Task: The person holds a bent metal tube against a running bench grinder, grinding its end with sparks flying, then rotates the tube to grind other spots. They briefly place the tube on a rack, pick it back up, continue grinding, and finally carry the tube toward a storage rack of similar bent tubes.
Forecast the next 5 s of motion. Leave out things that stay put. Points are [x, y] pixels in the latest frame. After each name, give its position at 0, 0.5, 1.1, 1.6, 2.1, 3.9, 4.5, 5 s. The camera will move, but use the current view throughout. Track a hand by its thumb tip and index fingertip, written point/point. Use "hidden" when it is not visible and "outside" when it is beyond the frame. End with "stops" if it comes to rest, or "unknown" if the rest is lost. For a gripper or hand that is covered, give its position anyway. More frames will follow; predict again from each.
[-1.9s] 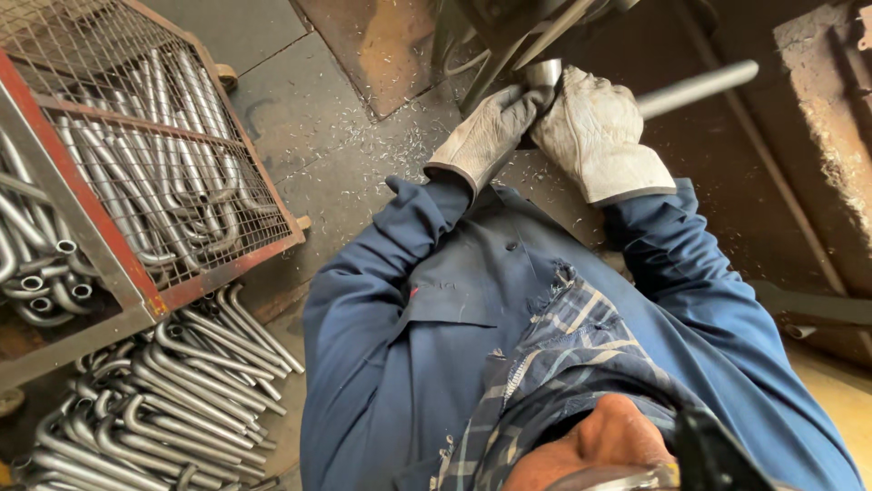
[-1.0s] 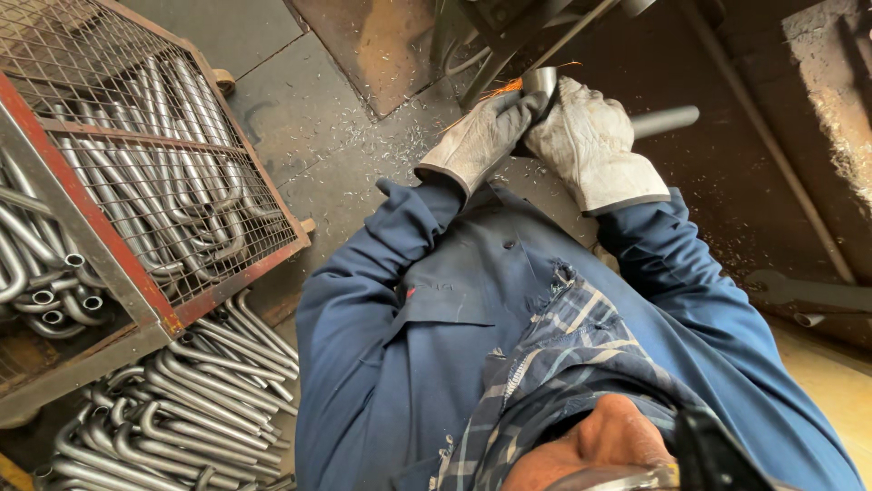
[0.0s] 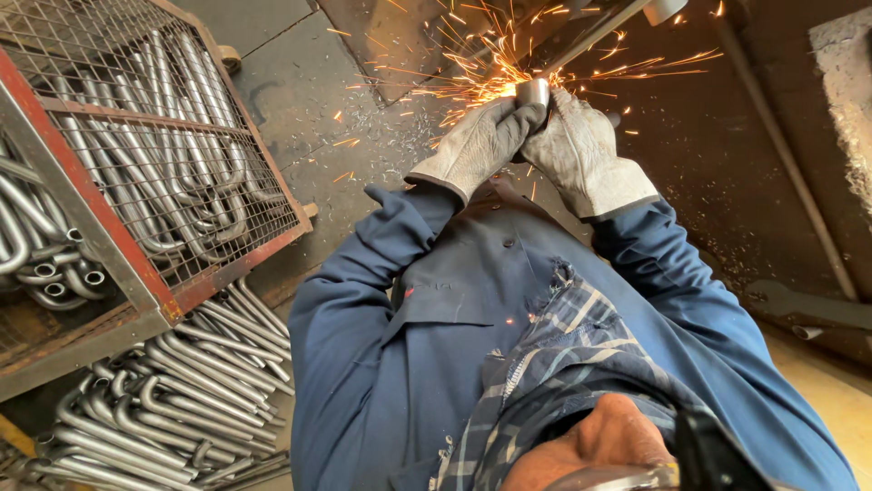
bent metal tube: [572, 120] [444, 153] [406, 191] [395, 209] [395, 216] [393, 92] [350, 195] [384, 226]
left hand: [532, 113]/[531, 110] [392, 189]/[398, 178] [307, 238]/[312, 198] [344, 365]/[312, 303] [360, 407]/[314, 347] unknown
right hand: [518, 122]/[541, 98] [542, 183]/[501, 128] [543, 68]/[512, 93] [522, 98]/[497, 88] [522, 120]/[495, 103] [547, 116]/[486, 123] [520, 148]/[499, 151] [542, 134]/[510, 119]

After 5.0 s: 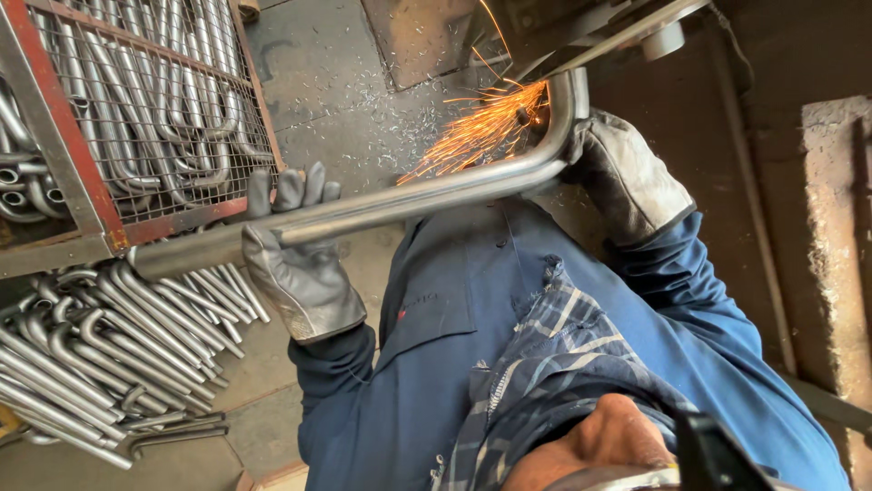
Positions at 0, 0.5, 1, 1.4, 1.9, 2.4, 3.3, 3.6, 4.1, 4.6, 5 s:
bent metal tube: [388, 206] [364, 206] [346, 190] [330, 193] [326, 198] [346, 203] [319, 185] [336, 172] [347, 176] [341, 190] [356, 223]
left hand: [251, 236]/[260, 181] [227, 224]/[238, 174] [290, 203]/[291, 152] [278, 210]/[271, 155] [270, 202]/[272, 154] [304, 202]/[312, 153] [293, 201]/[302, 139] [299, 171]/[337, 101] [301, 180]/[335, 111] [299, 211]/[317, 127] [289, 265]/[285, 197]
right hand: [564, 146]/[535, 126] [546, 159]/[522, 127] [494, 178]/[498, 84] [508, 184]/[506, 135] [524, 169]/[514, 172] [511, 154]/[492, 124] [545, 121]/[521, 121] [550, 132]/[524, 111] [571, 111]/[534, 105] [541, 157]/[518, 115] [518, 166]/[495, 95]

